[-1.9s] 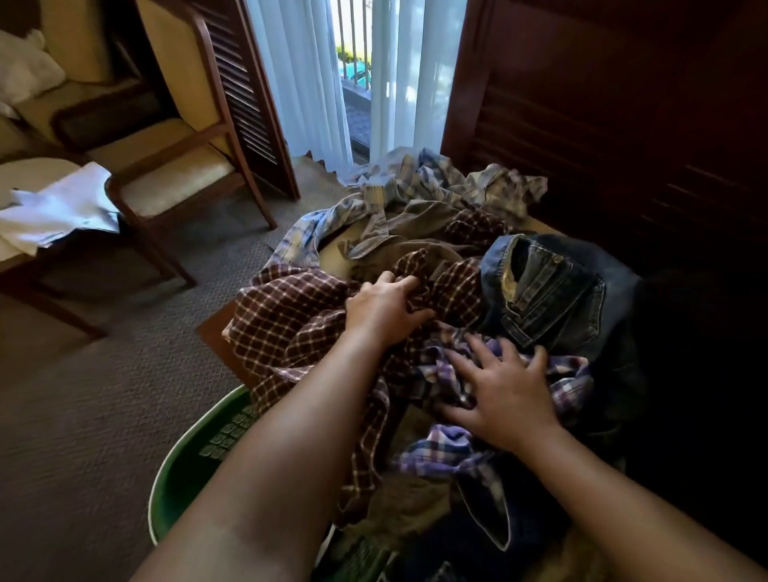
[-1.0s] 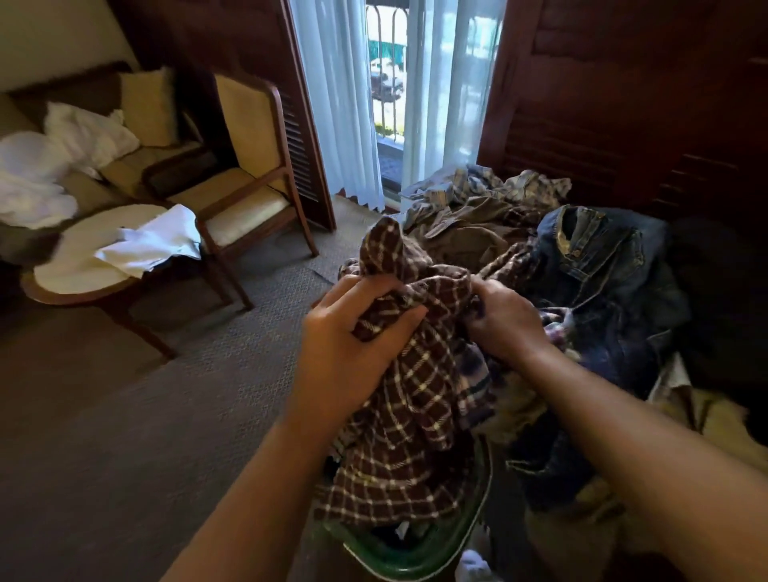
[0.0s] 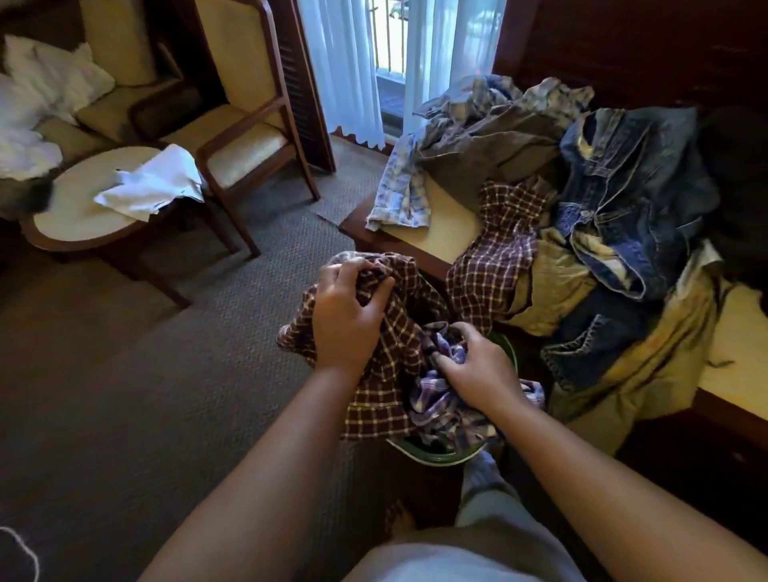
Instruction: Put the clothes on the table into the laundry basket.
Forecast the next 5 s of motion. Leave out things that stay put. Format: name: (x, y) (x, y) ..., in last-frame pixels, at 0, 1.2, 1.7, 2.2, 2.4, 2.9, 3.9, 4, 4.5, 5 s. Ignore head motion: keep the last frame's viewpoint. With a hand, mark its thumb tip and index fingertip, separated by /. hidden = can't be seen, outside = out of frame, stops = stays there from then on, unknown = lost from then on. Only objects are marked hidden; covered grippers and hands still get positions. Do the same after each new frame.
maroon checked shirt: (386, 342) (387, 377) (367, 412) (392, 405) (414, 393) (410, 372) stops
purple plaid shirt: (450, 400) (405, 387) (387, 371) (387, 371) (387, 371) (387, 371) (387, 371) (387, 371) hidden hidden
gray-brown trousers: (492, 156) (492, 156) (492, 156) (492, 156) (492, 156) (492, 156) (492, 156) (492, 156) (495, 174) (489, 194)
left hand: (390, 283)/(368, 266) (359, 376)/(365, 360) (347, 426)/(327, 415) (370, 400)/(371, 410) (378, 357)/(379, 362) (387, 396)/(385, 376) (485, 208)/(490, 175) (490, 193)/(495, 161) (475, 129)/(482, 107) (474, 123)/(476, 113)
right hand: (436, 353)/(449, 327) (416, 397)/(420, 366) (364, 430)/(374, 404) (390, 387)/(387, 385) (407, 356)/(402, 352) (431, 406)/(429, 381) (512, 241)/(521, 198) (517, 223)/(525, 183) (486, 153)/(511, 110) (500, 174)/(502, 139)

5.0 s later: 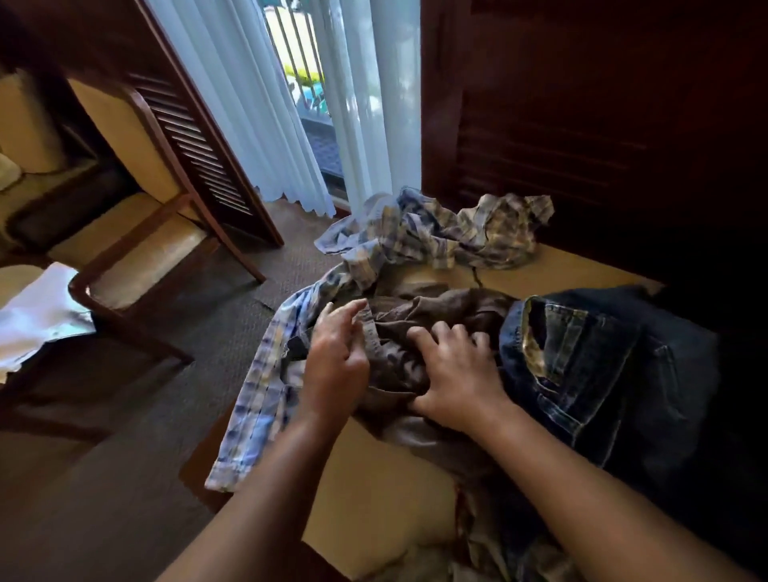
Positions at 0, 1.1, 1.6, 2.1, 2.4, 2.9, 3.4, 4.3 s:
gray-brown trousers: (420, 360) (414, 366) (386, 404) outside outside outside outside outside
light blue plaid shirt: (372, 246) (384, 243) (296, 370) outside outside outside outside (258, 506)
left hand: (358, 325)/(363, 302) (379, 263)/(370, 264) (271, 436)/(265, 423) outside outside outside outside outside
right hand: (407, 399)/(410, 330) (405, 375)/(402, 328) (350, 453)/(347, 430) outside outside outside outside (273, 526)/(271, 493)

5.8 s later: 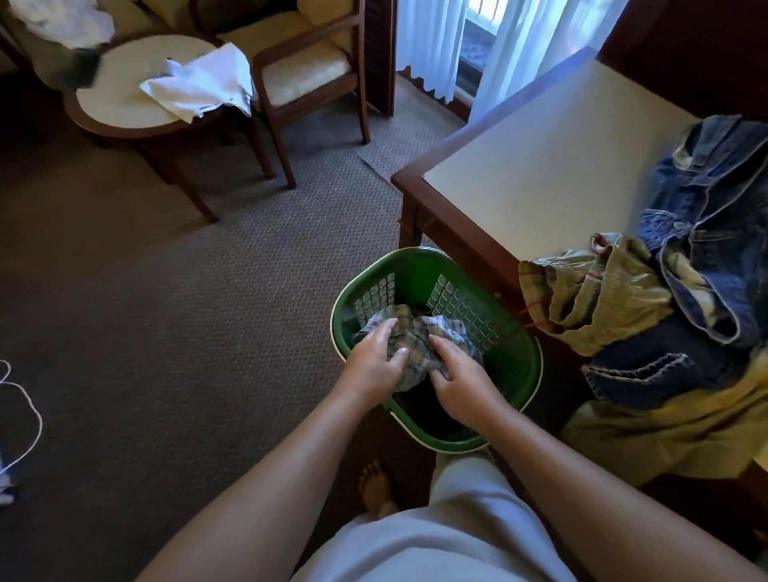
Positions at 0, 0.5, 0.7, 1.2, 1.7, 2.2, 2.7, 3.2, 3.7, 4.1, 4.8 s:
light blue plaid shirt: (414, 342) (410, 345) (416, 356) (414, 365) (409, 359) (407, 358) (428, 366) (428, 366) (428, 366) (428, 366) hidden
blue jeans: (702, 246) (702, 246) (702, 246) (702, 246) (702, 246) (702, 246) (702, 246) (702, 246) (702, 246) (702, 246) (676, 253)
left hand: (407, 347)/(395, 318) (414, 354)/(378, 323) (408, 361)/(378, 340) (404, 368)/(384, 350) (442, 405)/(414, 384) (434, 402)/(419, 386) (425, 345)/(421, 302) (565, 318)/(596, 260) (767, 317)/outside (728, 276)/outside (757, 227)/outside
right hand: (430, 367)/(431, 332) (422, 354)/(400, 315) (419, 354)/(396, 329) (421, 359)/(395, 340) (447, 389)/(430, 359) (444, 387)/(427, 363) (446, 346)/(441, 303) (607, 346)/(629, 289) outside outside outside

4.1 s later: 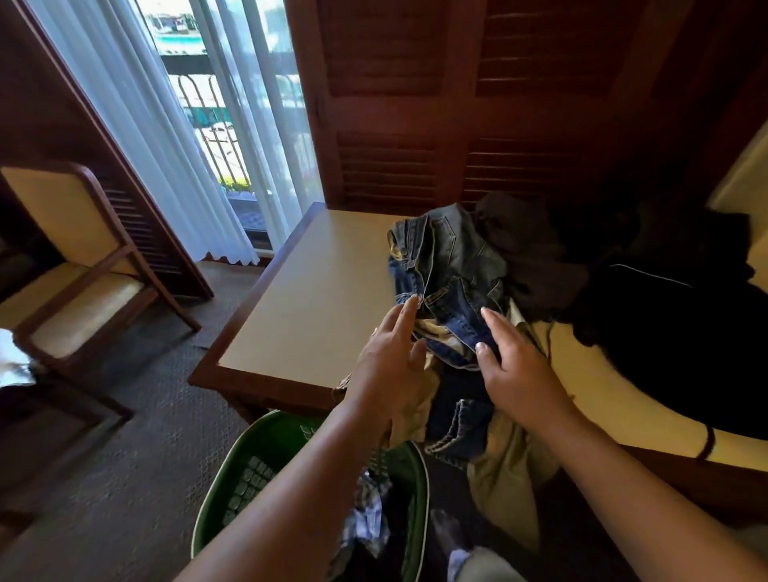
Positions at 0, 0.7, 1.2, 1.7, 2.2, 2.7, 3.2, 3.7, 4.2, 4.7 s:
blue jeans: (446, 282) (440, 318) (397, 276) (388, 324) (373, 326) (370, 326) (368, 321) (370, 319) (375, 314) (368, 299)
dark gray sweatshirt: (528, 252) (528, 252) (498, 246) (471, 266) (464, 253) (453, 251) (454, 277) (460, 271) (461, 241) (456, 253)
left hand: (425, 342)/(415, 292) (459, 274)/(450, 239) (397, 217)/(397, 187) (419, 281)/(384, 250) (375, 284)/(359, 261) (378, 289)/(359, 266) (380, 290)/(361, 267) (378, 291)/(359, 266) (375, 292)/(357, 266) (352, 280)/(342, 253)
right hand: (481, 343)/(484, 306) (515, 252)/(518, 222) (472, 240)/(471, 230) (450, 279)/(450, 254) (443, 255)/(447, 233) (429, 253)/(426, 247) (457, 245)/(457, 245) (449, 248)/(443, 243) (436, 296)/(426, 260) (436, 268)/(432, 251)

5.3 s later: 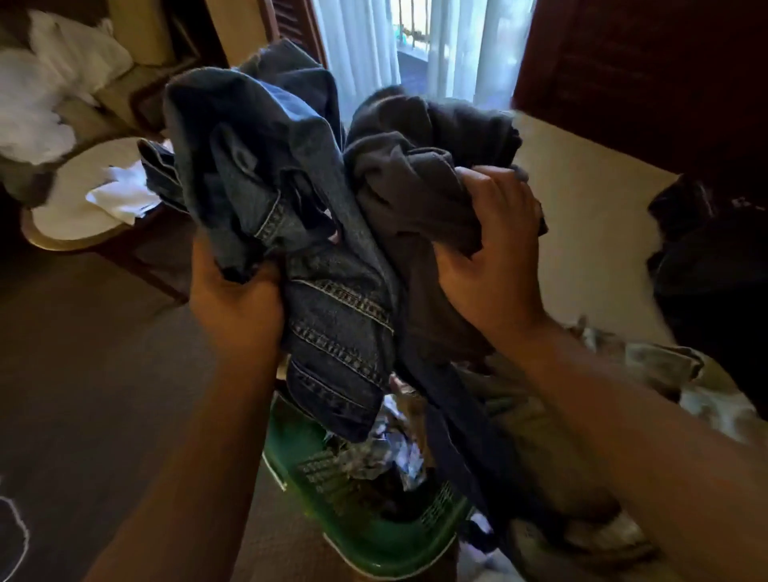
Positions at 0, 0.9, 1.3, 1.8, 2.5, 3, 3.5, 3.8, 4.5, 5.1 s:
blue jeans: (294, 240) (345, 439) (416, 456) stops
dark gray sweatshirt: (426, 204) (297, 471) (273, 498) (252, 544) (252, 544) (339, 447) (348, 434) (352, 436) (368, 435) (355, 435)
left hand: (272, 251)/(232, 217) (267, 453)/(259, 419) (257, 485)/(258, 455) (283, 499)/(286, 464) (331, 497)/(312, 463) (390, 453)/(348, 435) (377, 458)/(345, 434) (380, 458)/(345, 434) (391, 477)/(369, 449) (353, 468)/(350, 432)
right hand: (438, 223)/(447, 184) (329, 486)/(320, 444) (313, 482)/(306, 438) (335, 494)/(338, 448) (357, 495)/(339, 445) (391, 454)/(350, 413) (388, 453)/(348, 417) (385, 458)/(347, 419) (424, 485)/(392, 438) (371, 461)/(362, 417)

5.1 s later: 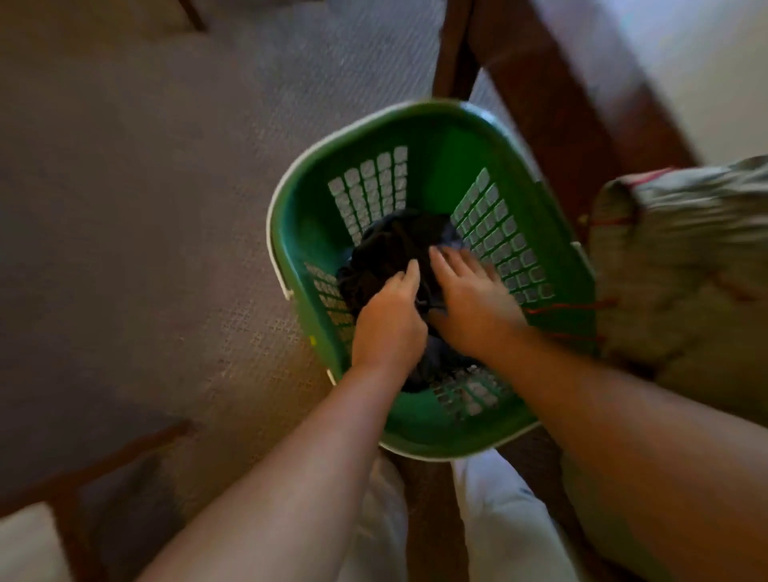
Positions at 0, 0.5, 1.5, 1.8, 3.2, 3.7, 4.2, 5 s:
khaki trousers: (684, 276) (684, 276) (621, 293) (710, 286) (598, 235) (550, 224) (458, 204) (409, 271)
dark garment with white stripes: outside outside outside outside outside outside outside (613, 375)
left hand: (403, 303)/(412, 255) (628, 373)/(699, 265) outside unknown
right hand: (427, 305)/(435, 242) (718, 435)/outside outside unknown

